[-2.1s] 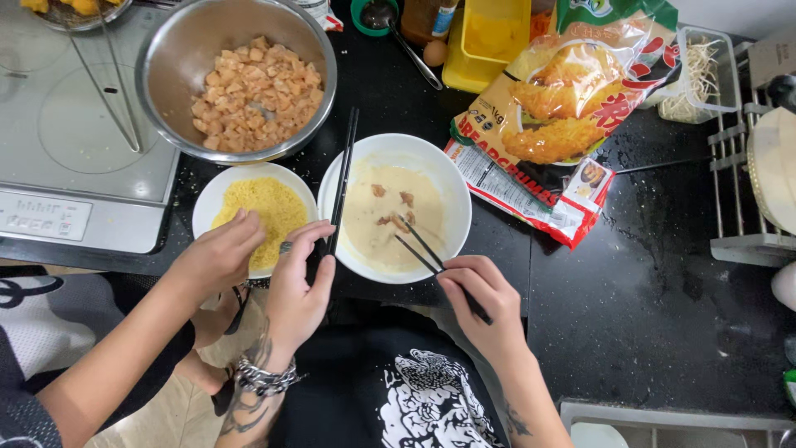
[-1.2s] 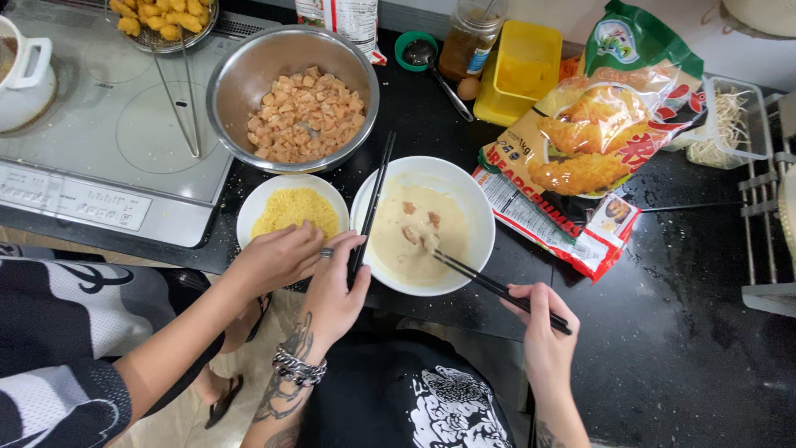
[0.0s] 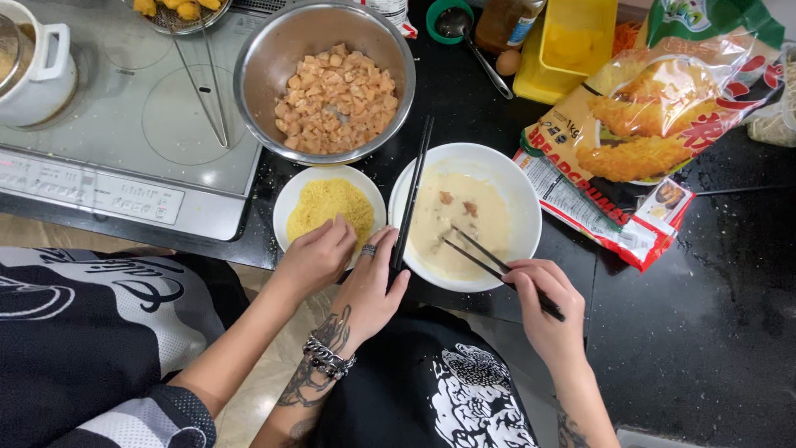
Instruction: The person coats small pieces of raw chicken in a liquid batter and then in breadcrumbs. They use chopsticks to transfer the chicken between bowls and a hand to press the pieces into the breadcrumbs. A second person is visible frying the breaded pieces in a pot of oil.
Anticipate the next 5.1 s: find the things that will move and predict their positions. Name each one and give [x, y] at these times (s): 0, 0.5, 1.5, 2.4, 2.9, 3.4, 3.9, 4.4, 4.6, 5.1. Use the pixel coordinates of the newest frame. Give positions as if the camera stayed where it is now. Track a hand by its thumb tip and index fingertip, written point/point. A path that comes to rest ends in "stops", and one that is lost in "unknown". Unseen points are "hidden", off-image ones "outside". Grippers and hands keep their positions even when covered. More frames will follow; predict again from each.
pair of black chopsticks: [504, 274] [526, 272] [534, 276] [454, 251] [524, 299] [525, 285] [535, 274] [540, 276] [546, 277] [533, 278]
small chicken piece: [444, 231] [450, 216] [445, 221] [298, 192] [298, 192] [298, 192] hidden hidden hidden hidden
small chicken piece: hidden hidden hidden [460, 238] [460, 238] [444, 235] [471, 212] [472, 212] [470, 210] [460, 224]
left hand: [342, 245]/[344, 232] [344, 233]/[344, 226] [312, 251]/[316, 237] [345, 256]/[346, 254] [400, 291]/[389, 250] [395, 284]/[387, 243] [332, 232]/[335, 232] [351, 240]/[356, 223] [357, 249]/[375, 230] [361, 215]/[356, 217]
right hand: [520, 275]/[511, 277] [578, 275]/[553, 281] [590, 275]/[562, 280] [502, 249]/[477, 260] [552, 294]/[539, 297] [575, 285]/[548, 290] [584, 290]/[565, 294] [595, 291]/[574, 295] [603, 292]/[580, 297] [587, 286]/[564, 289]

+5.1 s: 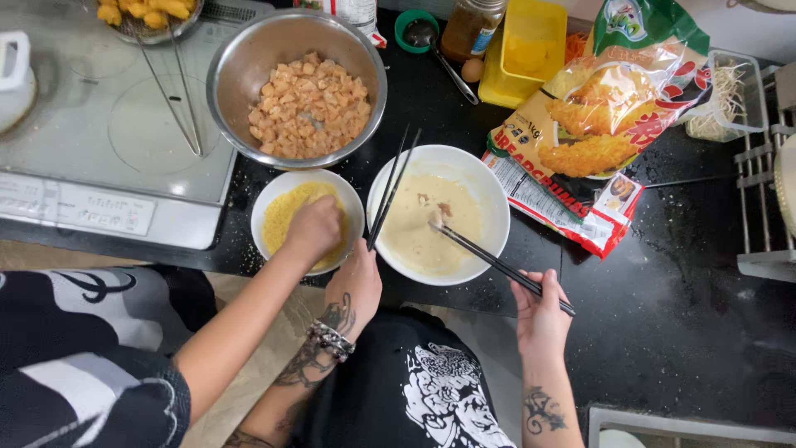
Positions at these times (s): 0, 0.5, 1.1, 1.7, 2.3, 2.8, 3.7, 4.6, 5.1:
pair of black chopsticks: [505, 269] [501, 262] [489, 265] [501, 260] [497, 262] [499, 258] [361, 230] [468, 238] [494, 250]
pair of black chopsticks: [392, 190] [423, 167] [444, 149] [444, 155] stops
small chicken piece: [435, 220] [430, 214] [419, 223] [425, 222] [423, 222] [419, 215] [266, 198] hidden hidden
left hand: [340, 217]/[335, 219] [352, 222]/[354, 210] [394, 150]/[389, 152] [386, 155]/[395, 153] [376, 152]/[384, 146] [287, 208]/[290, 197] [260, 233]/[247, 221] [406, 276]/[386, 279] [404, 275]/[382, 281]
right hand: [553, 272]/[534, 277] [551, 265]/[532, 271] [536, 266]/[519, 272] [552, 259]/[536, 268] [546, 260]/[530, 267] [554, 258]/[535, 265] [387, 222]/[376, 234] [487, 238]/[478, 241] [507, 256]/[498, 259]

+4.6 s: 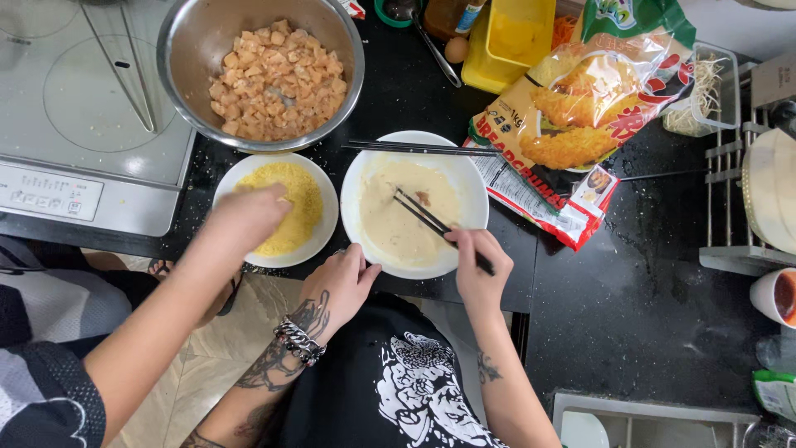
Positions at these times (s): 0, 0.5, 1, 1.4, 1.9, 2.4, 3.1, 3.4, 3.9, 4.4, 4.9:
pair of black chopsticks: [444, 231] [470, 246] [437, 235] [435, 236] [452, 222] [483, 234] [475, 230] [474, 242] [469, 236] [323, 222] [475, 247]
small chicken piece: [400, 195] [406, 196] [397, 195] [386, 202] [376, 200] [416, 185] [424, 184] [411, 195] [391, 197] [261, 197] [257, 199]
left hand: [380, 268]/[359, 270] [378, 266]/[355, 273] [379, 266]/[357, 267] [378, 268]/[357, 267] [380, 264]/[359, 268] [378, 264]/[358, 267] [379, 264]/[359, 268] [379, 262]/[360, 266] [379, 256]/[360, 255] [373, 251]/[360, 248] [378, 256]/[359, 258]
right hand: [463, 232]/[454, 235] [483, 253]/[474, 255] [440, 237]/[442, 235] [440, 250]/[440, 245] [492, 213]/[474, 220] [530, 239]/[513, 248] [526, 248]/[515, 256] [523, 253]/[508, 260] [521, 238]/[502, 248] [340, 213]/[334, 220] [520, 247]/[497, 256]

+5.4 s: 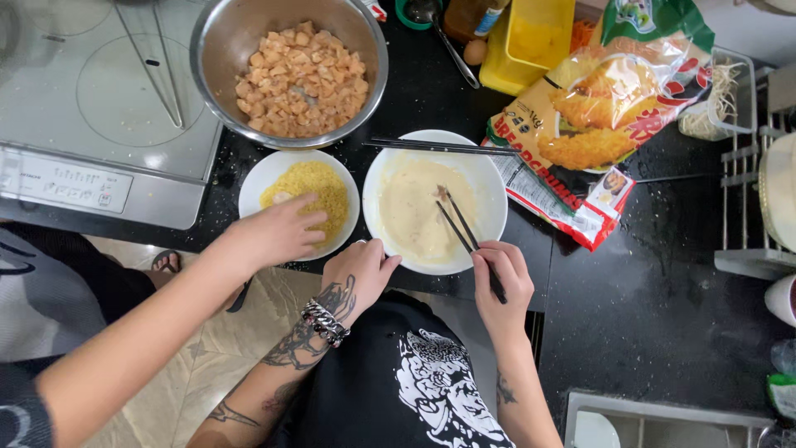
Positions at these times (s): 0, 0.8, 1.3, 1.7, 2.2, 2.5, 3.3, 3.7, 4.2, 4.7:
pair of black chopsticks: [474, 248] [500, 256] [465, 254] [486, 250] [500, 258] [487, 261] [493, 243] [496, 230] [498, 237] [474, 244]
small chicken piece: [443, 192] [443, 192] [440, 200] [434, 198] hidden hidden [426, 193] [448, 176] [445, 187] [429, 199]
left hand: [397, 258]/[377, 262] [396, 257]/[370, 246] stops
right hand: [480, 253]/[481, 253] [517, 260]/[505, 262] [469, 261]/[468, 260] [511, 252]/[497, 254] [509, 267]/[507, 269] [494, 269]/[488, 267] [538, 245]/[517, 250] [547, 248]/[534, 255] [549, 254]/[536, 261] [525, 263]/[513, 269]

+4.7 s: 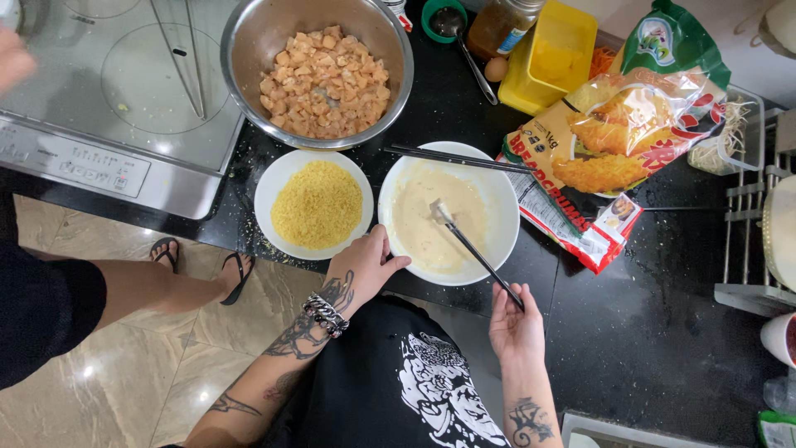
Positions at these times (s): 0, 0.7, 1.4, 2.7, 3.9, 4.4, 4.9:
pair of black chopsticks: [480, 259] [480, 259] [461, 226] [491, 275] stops
small chicken piece: [439, 210] [443, 207] [380, 178] [336, 181] [336, 181] hidden hidden
small chicken piece: hidden hidden hidden [453, 224] [450, 226] [443, 231] [426, 227]
left hand: [408, 261]/[380, 254] [409, 257]/[380, 251] [406, 257]/[379, 247] [354, 233]/[334, 227] [317, 208]/[301, 190] [347, 186]/[326, 168] [342, 233]/[301, 195]
right hand: [529, 282]/[518, 287] [517, 284]/[508, 287] [517, 227]/[497, 236] [503, 283]/[500, 282] [494, 283]/[489, 285] [514, 286]/[496, 287] [527, 285]/[505, 288]

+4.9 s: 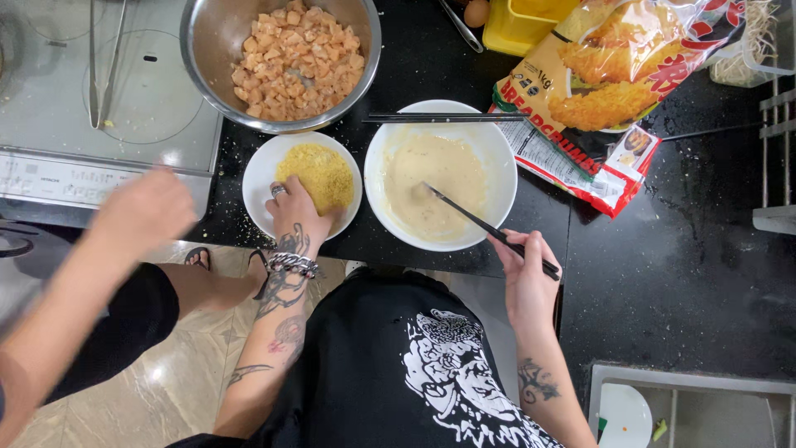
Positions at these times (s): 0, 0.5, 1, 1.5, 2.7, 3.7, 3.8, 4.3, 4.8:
pair of black chopsticks: [491, 231] [493, 248] [497, 234] [503, 215] [516, 202] [515, 209] [501, 217] [503, 214] [523, 209]
small chicken piece: [422, 189] [444, 197] [431, 190] [453, 162] [470, 147] [464, 157] [447, 174] [452, 170] [473, 161]
left hand: [339, 210]/[292, 178] [320, 195]/[297, 168] [345, 219]/[356, 187] [394, 230]/[386, 219] [388, 239]/[383, 219] [388, 246]/[383, 221] stops
right hand: [537, 234]/[512, 240] [507, 247]/[500, 250] [535, 231]/[516, 238] [556, 233]/[542, 242] [572, 233]/[559, 244] [575, 232]/[563, 243] [564, 236]/[551, 245] [571, 233]/[556, 242] [582, 231]/[568, 241]

